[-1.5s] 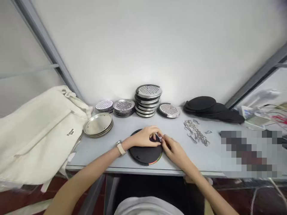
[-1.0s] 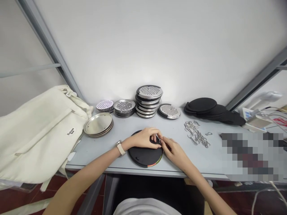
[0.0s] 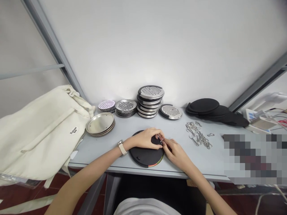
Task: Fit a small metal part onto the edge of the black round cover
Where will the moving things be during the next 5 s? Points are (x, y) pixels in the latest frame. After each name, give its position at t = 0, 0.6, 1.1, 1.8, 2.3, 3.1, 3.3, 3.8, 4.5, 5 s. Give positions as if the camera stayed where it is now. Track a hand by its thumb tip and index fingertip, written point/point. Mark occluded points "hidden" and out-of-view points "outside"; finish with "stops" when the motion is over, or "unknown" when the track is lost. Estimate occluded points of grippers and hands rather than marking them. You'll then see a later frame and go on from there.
right hand: (163, 143)/(161, 147) (162, 143)/(160, 146) (163, 143)/(162, 149) (163, 142)/(163, 148) (164, 142)/(163, 147) (163, 143)/(162, 148) (163, 143)/(164, 149) (164, 142)/(168, 150) (164, 143)/(166, 151) (163, 143)/(166, 152)

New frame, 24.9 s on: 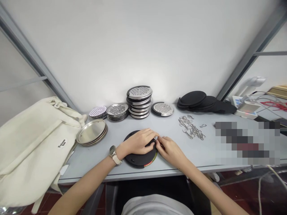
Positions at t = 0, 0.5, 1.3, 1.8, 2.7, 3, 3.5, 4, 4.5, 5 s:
right hand: (157, 141)/(159, 147) (157, 142)/(159, 148) (158, 141)/(159, 146) (157, 141)/(160, 149) (158, 139)/(160, 146) (158, 140)/(161, 147) (158, 140)/(154, 141) (158, 140)/(154, 142) (158, 141)/(156, 145) (159, 140)/(160, 145)

